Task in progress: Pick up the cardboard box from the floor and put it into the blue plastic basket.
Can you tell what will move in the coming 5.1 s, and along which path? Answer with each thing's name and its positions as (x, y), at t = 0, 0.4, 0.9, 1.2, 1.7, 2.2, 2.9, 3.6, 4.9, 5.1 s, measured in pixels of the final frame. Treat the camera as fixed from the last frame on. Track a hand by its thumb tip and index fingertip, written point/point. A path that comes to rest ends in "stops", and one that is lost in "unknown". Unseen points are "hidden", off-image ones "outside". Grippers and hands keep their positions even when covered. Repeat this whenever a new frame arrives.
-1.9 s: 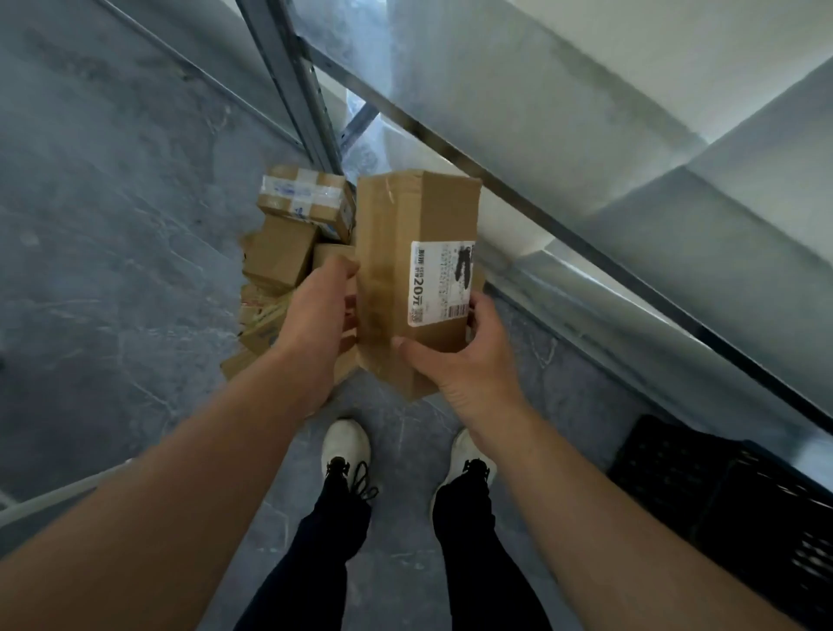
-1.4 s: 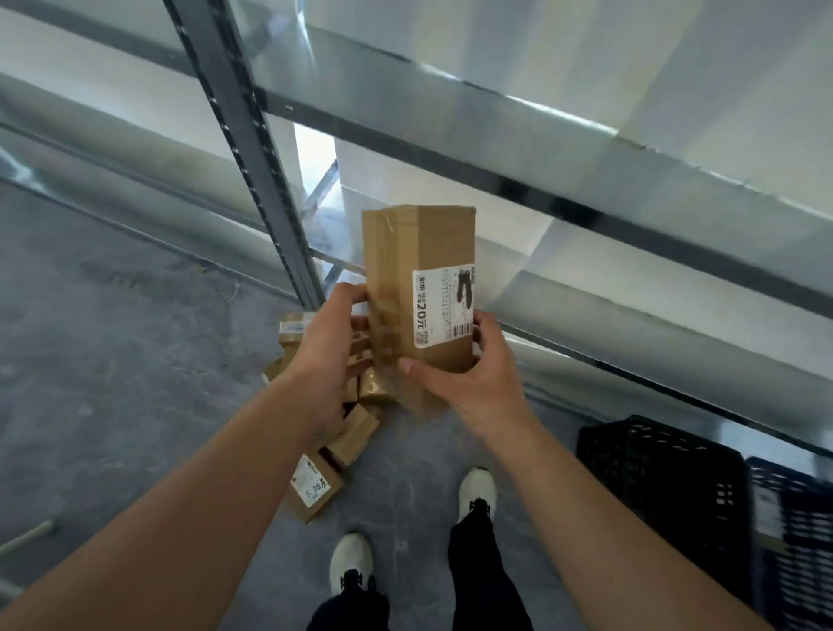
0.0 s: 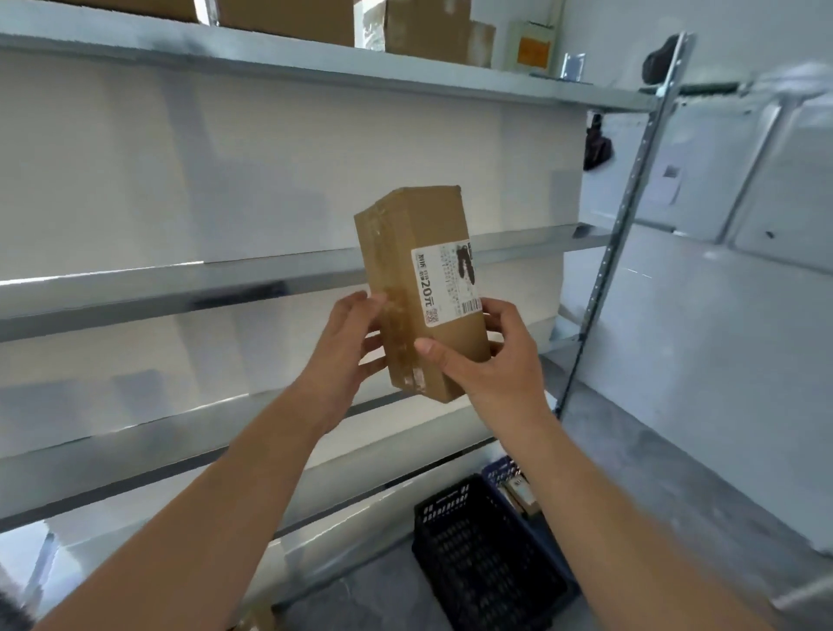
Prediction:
long taped cardboard box with wraparound label: (424, 291) (592, 322) (749, 356) (749, 368) (707, 357) (717, 357) (627, 363) (568, 442) (541, 546) (545, 551)
left hand: (389, 289)/(385, 293) (583, 331)/(537, 314) (683, 346)/(678, 345) (679, 370)/(672, 338) (656, 354)/(655, 337) (667, 349)/(673, 351) (604, 358)/(608, 359) (565, 437)/(561, 442) (538, 528)/(542, 537) (540, 534)/(546, 538)
right hand: (419, 339)/(468, 297) (591, 355)/(618, 324) (813, 368)/(774, 357) (801, 382)/(779, 363) (749, 365)/(733, 355) (736, 363)/(722, 358) (646, 361)/(633, 356) (587, 429)/(575, 427) (556, 531)/(547, 533) (556, 530)/(547, 536)

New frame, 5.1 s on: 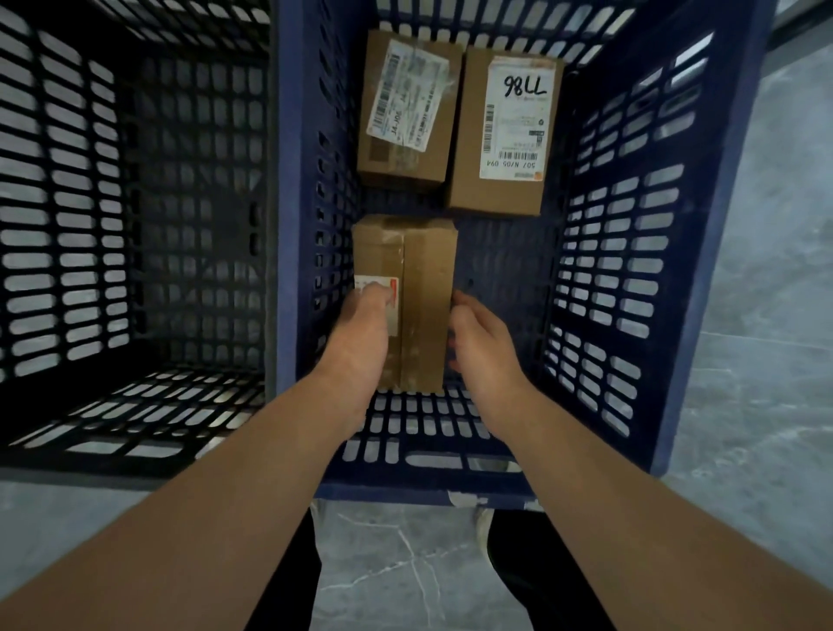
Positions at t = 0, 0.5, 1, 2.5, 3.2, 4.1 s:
long taped cardboard box with wraparound label: (405, 304) (400, 291) (394, 295) outside outside hidden
left hand: (382, 286)/(403, 302) (393, 269)/(398, 274) (376, 279)/(393, 289) unknown
right hand: (451, 310)/(429, 292) (435, 291)/(427, 285) (435, 294)/(415, 294) unknown

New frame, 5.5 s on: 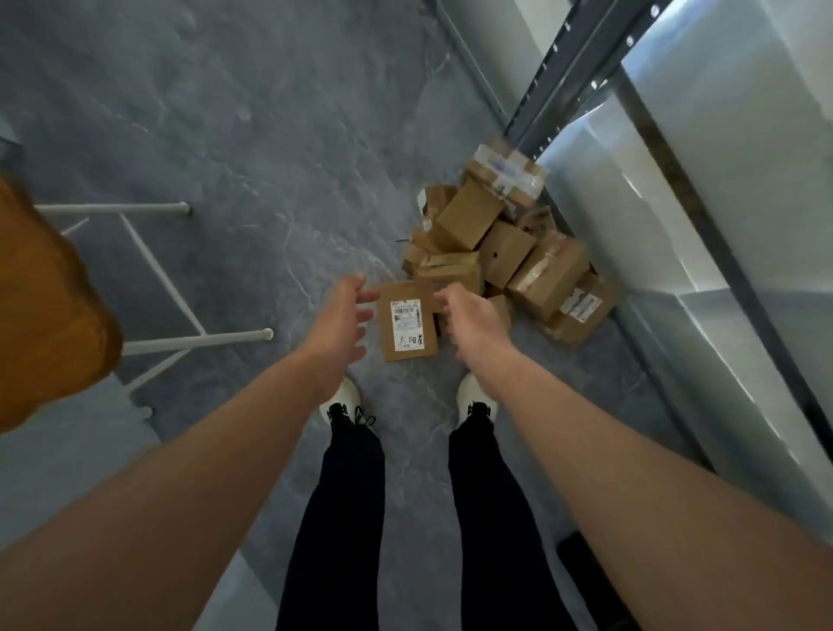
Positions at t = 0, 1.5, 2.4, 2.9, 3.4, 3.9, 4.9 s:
flat cardboard box with handwritten white label: (407, 320) (368, 326) (381, 266) hidden hidden hidden hidden
left hand: (360, 277)/(386, 294) (337, 318)/(356, 326) (208, 263)/(286, 267) unknown
right hand: (450, 293)/(435, 313) (385, 319)/(390, 319) (452, 292)/(465, 301) unknown

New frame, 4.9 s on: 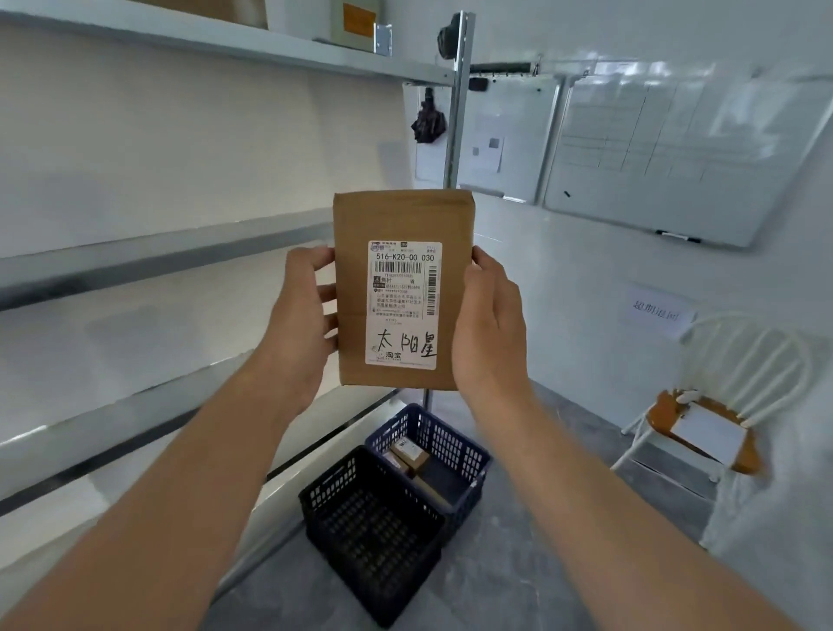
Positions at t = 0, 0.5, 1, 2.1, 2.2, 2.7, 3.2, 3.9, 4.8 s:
flat cardboard box with handwritten white label: (402, 289) (456, 292) (498, 294) (463, 300) (460, 306) (439, 378) (437, 460) (445, 482) (445, 476)
left hand: (321, 250)/(366, 258) (415, 248)/(436, 254) (481, 264)/(498, 270) (447, 280)/(453, 282) (445, 286)/(448, 291) (425, 358)/(429, 362) (422, 443)/(428, 442) (428, 463)/(435, 464) (429, 456)/(437, 453)
right hand: (480, 260)/(446, 253) (511, 269)/(495, 259) (543, 274)/(528, 271) (481, 284)/(475, 287) (473, 291)/(467, 295) (456, 347)/(447, 352) (446, 426)/(440, 428) (445, 450)/(443, 452) (440, 444)/(439, 450)

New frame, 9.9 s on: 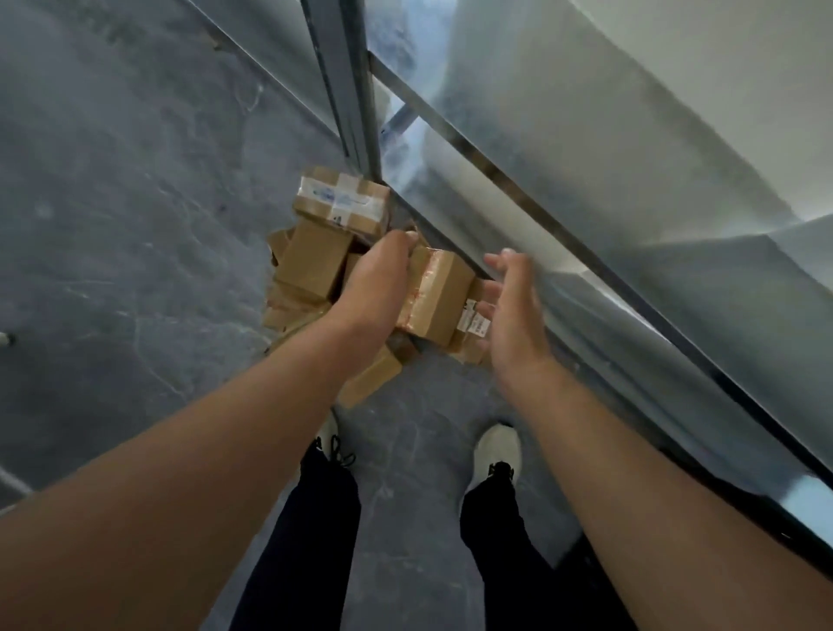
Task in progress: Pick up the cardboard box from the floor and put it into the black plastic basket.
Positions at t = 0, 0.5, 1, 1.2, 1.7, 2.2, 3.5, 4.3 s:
cardboard box with red-printed tape: (433, 295) (433, 295) (436, 297) (436, 305) (474, 312) (482, 301) hidden hidden
left hand: (408, 243)/(428, 260) (417, 266)/(426, 280) (420, 287)/(419, 294) (407, 292)/(421, 302) (428, 329)/(431, 319) (405, 314)/(429, 289) unknown
right hand: (503, 259)/(472, 272) (454, 296)/(441, 299) (450, 307)/(435, 308) (457, 311)/(439, 317) (440, 342)/(476, 326) (456, 382)/(587, 302) unknown

